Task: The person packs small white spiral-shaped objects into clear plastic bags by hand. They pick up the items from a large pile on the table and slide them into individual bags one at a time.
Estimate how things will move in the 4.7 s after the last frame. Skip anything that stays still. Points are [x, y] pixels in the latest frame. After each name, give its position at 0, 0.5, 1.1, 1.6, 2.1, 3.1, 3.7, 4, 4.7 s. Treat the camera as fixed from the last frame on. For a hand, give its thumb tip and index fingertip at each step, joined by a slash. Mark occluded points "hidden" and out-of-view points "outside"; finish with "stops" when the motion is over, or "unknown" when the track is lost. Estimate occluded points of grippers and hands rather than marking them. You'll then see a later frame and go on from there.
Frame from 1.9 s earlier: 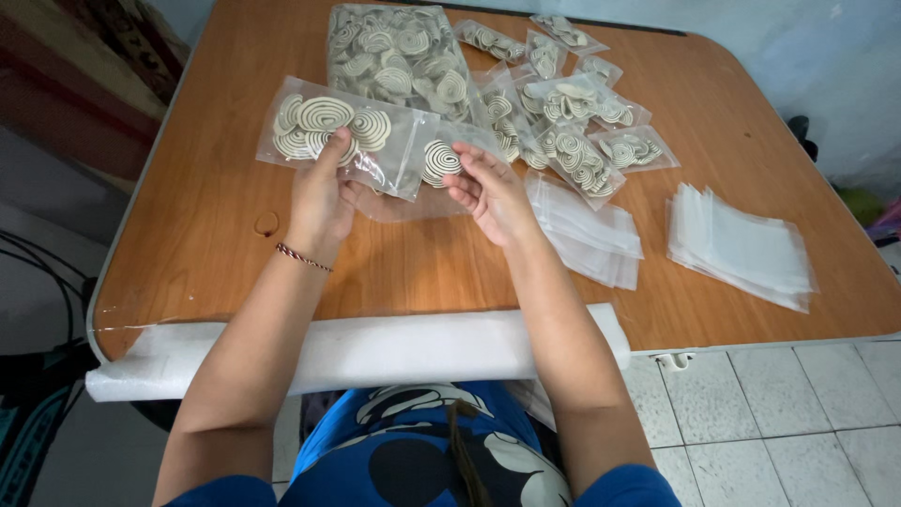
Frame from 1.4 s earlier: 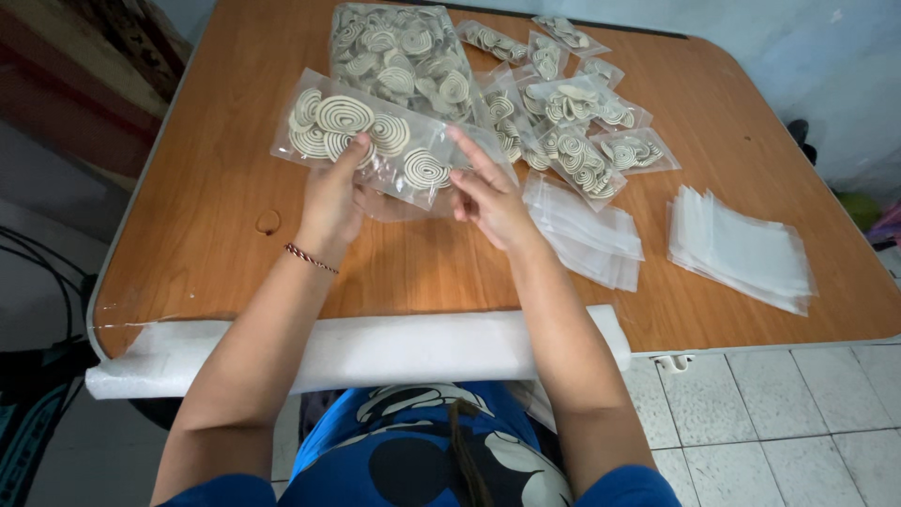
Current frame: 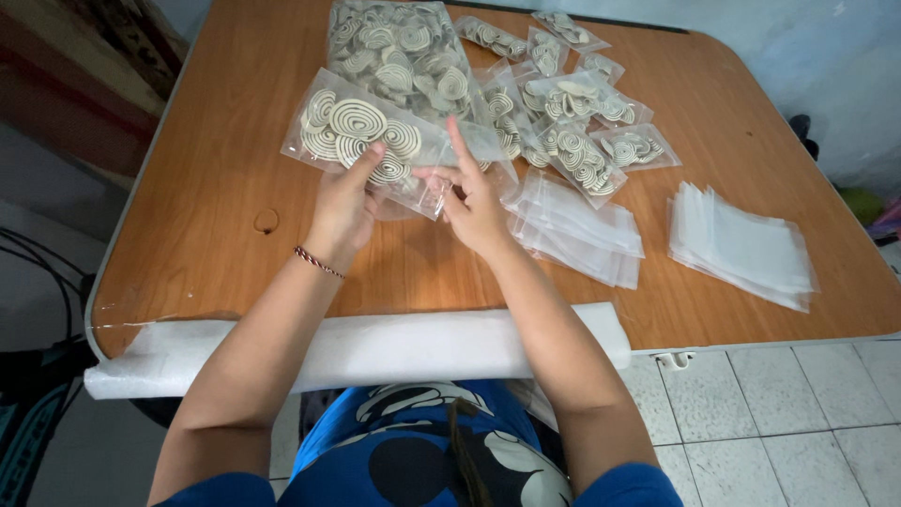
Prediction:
clear zip pouch of spiral snacks: [370, 144] [338, 132] [333, 133] [340, 138] [338, 137] [332, 134] [348, 137] [355, 136] [370, 139]
white spiral snack: [390, 168] [353, 155] [345, 157] [352, 161] [352, 160] [347, 157] [366, 158] [373, 159] hidden
white spiral snack: hidden hidden hidden hidden hidden [427, 182] [435, 156] [432, 156] [415, 160]
left hand: [384, 140]/[374, 135] [344, 126]/[336, 124] [336, 133]/[321, 128] [346, 136]/[333, 131] [343, 133]/[333, 129] [337, 132]/[330, 127] [354, 130]/[345, 127] [361, 139]/[353, 135] [401, 150]/[376, 135]
right hand: [432, 182]/[455, 118] [430, 177]/[427, 171] [391, 232]/[405, 192] [383, 226]/[405, 196] [400, 217]/[405, 197] [449, 191]/[440, 175] [448, 173]/[450, 152] [446, 169]/[442, 164] [426, 185]/[435, 174]

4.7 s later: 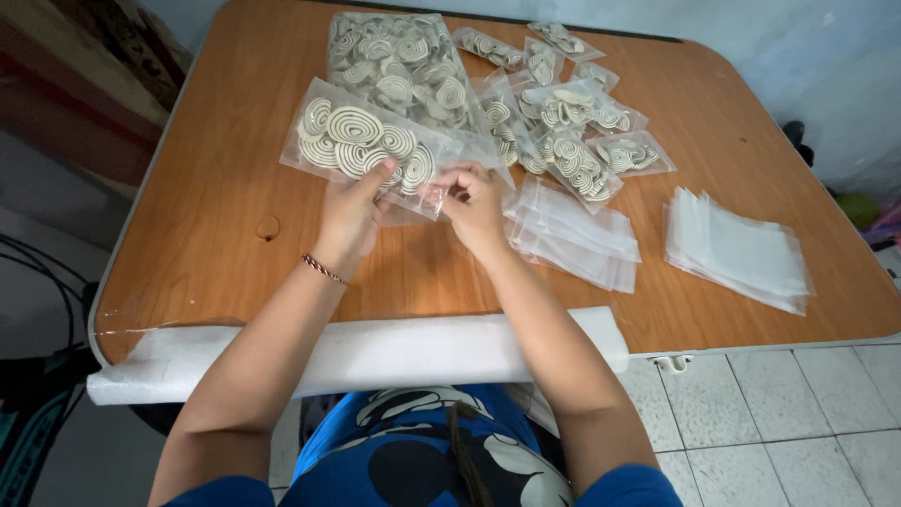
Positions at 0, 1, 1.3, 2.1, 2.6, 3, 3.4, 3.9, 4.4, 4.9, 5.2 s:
clear zip pouch of spiral snacks: [370, 148] [367, 151] [369, 149] [421, 212] [415, 217] [415, 220] stops
left hand: [400, 158]/[376, 144] [402, 151]/[378, 142] [405, 160]/[385, 154] [420, 185]/[418, 133] [430, 196]/[426, 174] [419, 194]/[418, 182] [423, 206]/[419, 185] [422, 206]/[419, 193] stops
right hand: [425, 193]/[434, 181] [450, 171]/[447, 174] [420, 191]/[428, 184] [446, 165]/[441, 166] [445, 176]/[443, 170] [430, 190]/[432, 180] [434, 195]/[433, 186] stops

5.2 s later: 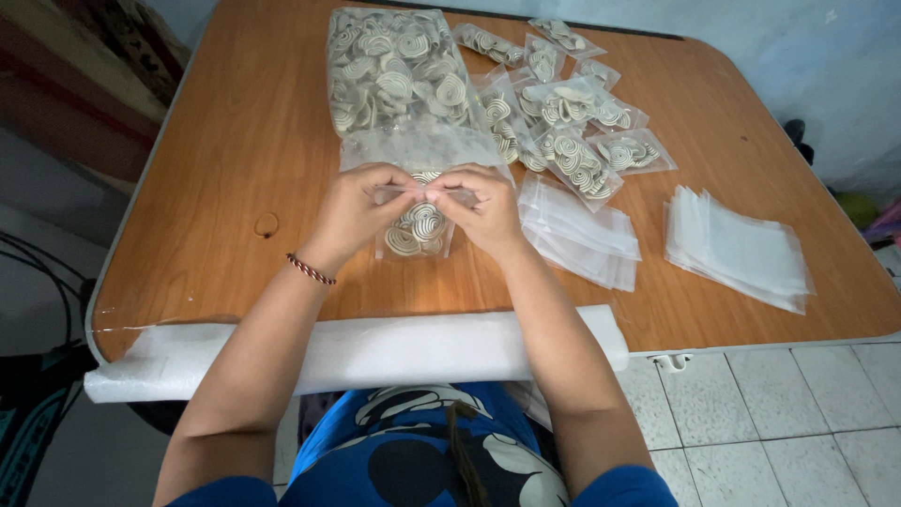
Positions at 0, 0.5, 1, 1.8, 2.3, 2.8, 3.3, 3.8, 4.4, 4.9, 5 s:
clear zip pouch of spiral snacks: [415, 223] [419, 228] [423, 222] [419, 204] [481, 100] [561, 127] [586, 137] stops
empty clear zip pouch: hidden hidden hidden hidden hidden hidden hidden [568, 199] [538, 96] [491, 117] [481, 122]
left hand: [419, 197]/[417, 190] [419, 199]/[422, 186] [416, 190]/[425, 176] [389, 159]/[390, 153] [366, 144]/[366, 134] [437, 232]/[401, 225] outside/[433, 488] [515, 430]/[482, 407] [592, 491]/[561, 483] [489, 265]/[453, 267] [463, 210]/[448, 201]
right hand: [429, 194]/[429, 189] [427, 194]/[430, 185] [432, 185]/[437, 180] [413, 210]/[424, 175] [461, 139]/[497, 128] [570, 128]/[580, 126] [509, 203]/[525, 176] [545, 161]/[545, 158] [609, 123]/[602, 115] [565, 128]/[557, 122] [558, 129]/[552, 123]

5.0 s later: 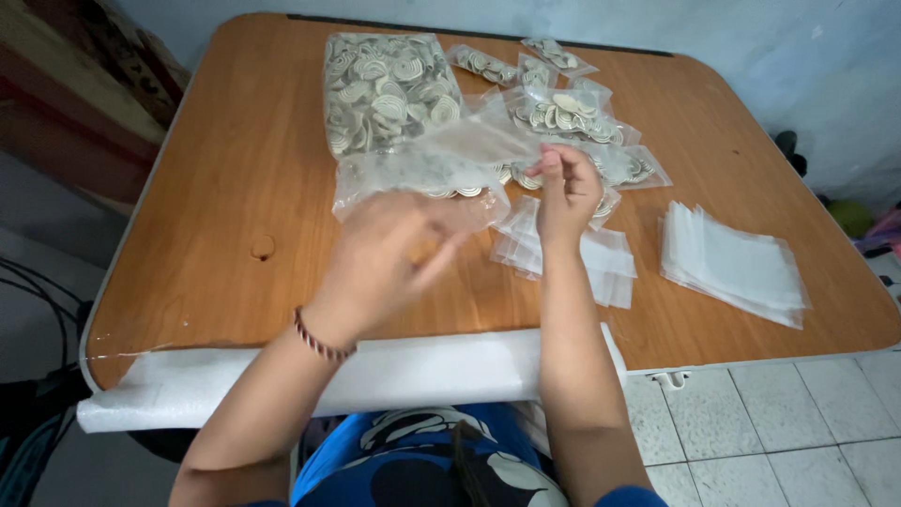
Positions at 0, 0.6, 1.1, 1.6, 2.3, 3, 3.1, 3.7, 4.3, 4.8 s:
empty clear zip pouch: [476, 146] [430, 180] [398, 229] [385, 221] [367, 185] [374, 178] [373, 177] [362, 192] [358, 194] [369, 201]
left hand: [459, 237]/[444, 228] [438, 218]/[437, 198] [441, 235]/[426, 213] [428, 221]/[427, 210] [419, 215]/[412, 220] [428, 221]/[418, 228] [428, 221]/[418, 227] [429, 226]/[422, 225] [414, 198]/[416, 182] [406, 188]/[403, 186]
right hand: [552, 153]/[546, 147] [480, 183]/[482, 171] [448, 200]/[444, 190] [433, 208]/[431, 186] [417, 221]/[416, 195] [416, 221]/[418, 212] [417, 222]/[419, 213] [421, 217]/[427, 212] [429, 203]/[436, 191] [446, 195]/[434, 191]

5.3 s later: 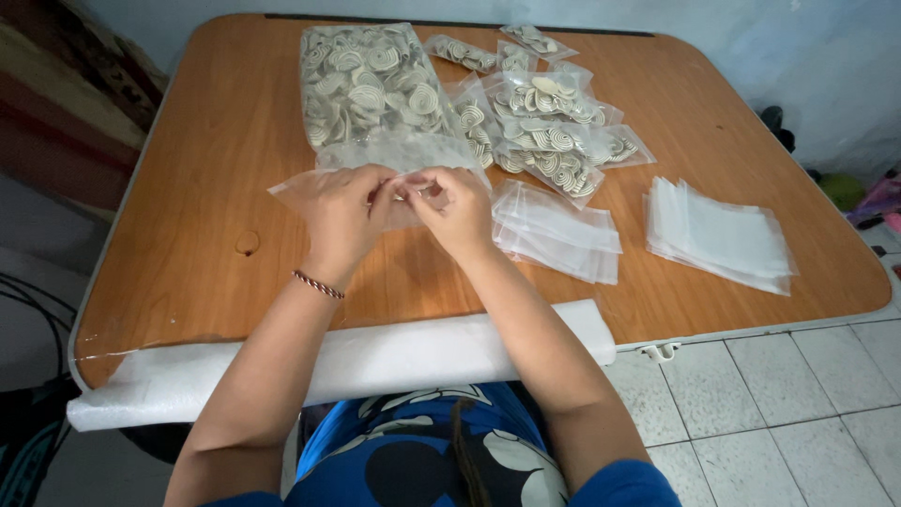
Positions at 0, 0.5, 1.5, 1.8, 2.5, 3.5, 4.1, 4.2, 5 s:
empty clear zip pouch: [338, 190] [332, 175] [326, 167] [340, 158] [343, 162] [350, 152] [417, 114] [418, 113] [419, 136]
left hand: [391, 179]/[392, 178] [391, 177]/[391, 174] [385, 171]/[389, 169] [388, 174]/[392, 179] [388, 177]/[398, 175] [393, 176]/[398, 163] [336, 148]/[324, 105] [341, 151]/[331, 105] [360, 153]/[359, 140]
right hand: [406, 189]/[412, 177] [404, 192]/[404, 186] [406, 189]/[410, 196] [402, 188]/[402, 185] [404, 187]/[404, 188] [415, 181]/[407, 176] [496, 140]/[494, 119] [498, 139]/[496, 119] [483, 142]/[481, 126]

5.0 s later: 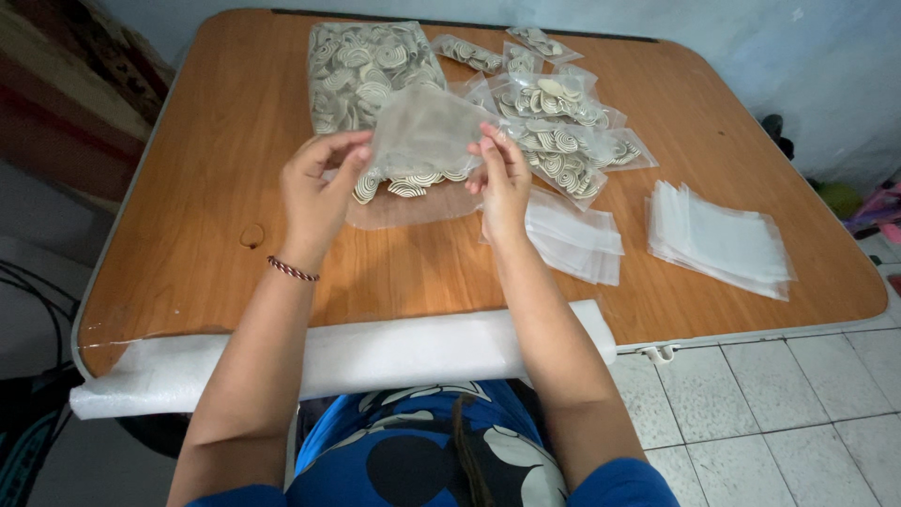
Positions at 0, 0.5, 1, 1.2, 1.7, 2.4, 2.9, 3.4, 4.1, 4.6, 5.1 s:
empty clear zip pouch: [427, 134] [435, 138] [436, 139] [435, 140] [404, 151] [421, 136] [419, 140] [411, 143] [407, 144] stops
left hand: [368, 149]/[368, 136] [393, 175]/[388, 148] [397, 180]/[393, 156] [391, 171]/[390, 149] [325, 138]/[336, 134] [364, 154]/[367, 145] [363, 151]/[348, 143] [374, 154]/[340, 126] [351, 145]/[329, 130] [341, 131]/[321, 120] [338, 135]/[327, 131]
right hand: [489, 141]/[488, 126] [479, 144]/[475, 130] [480, 143]/[475, 130] [480, 143]/[475, 130] [480, 147]/[468, 146] [495, 134]/[482, 131] [490, 136]/[479, 131] [487, 138]/[477, 133] [478, 139]/[468, 136] [465, 138]/[456, 135] [495, 131]/[450, 136]

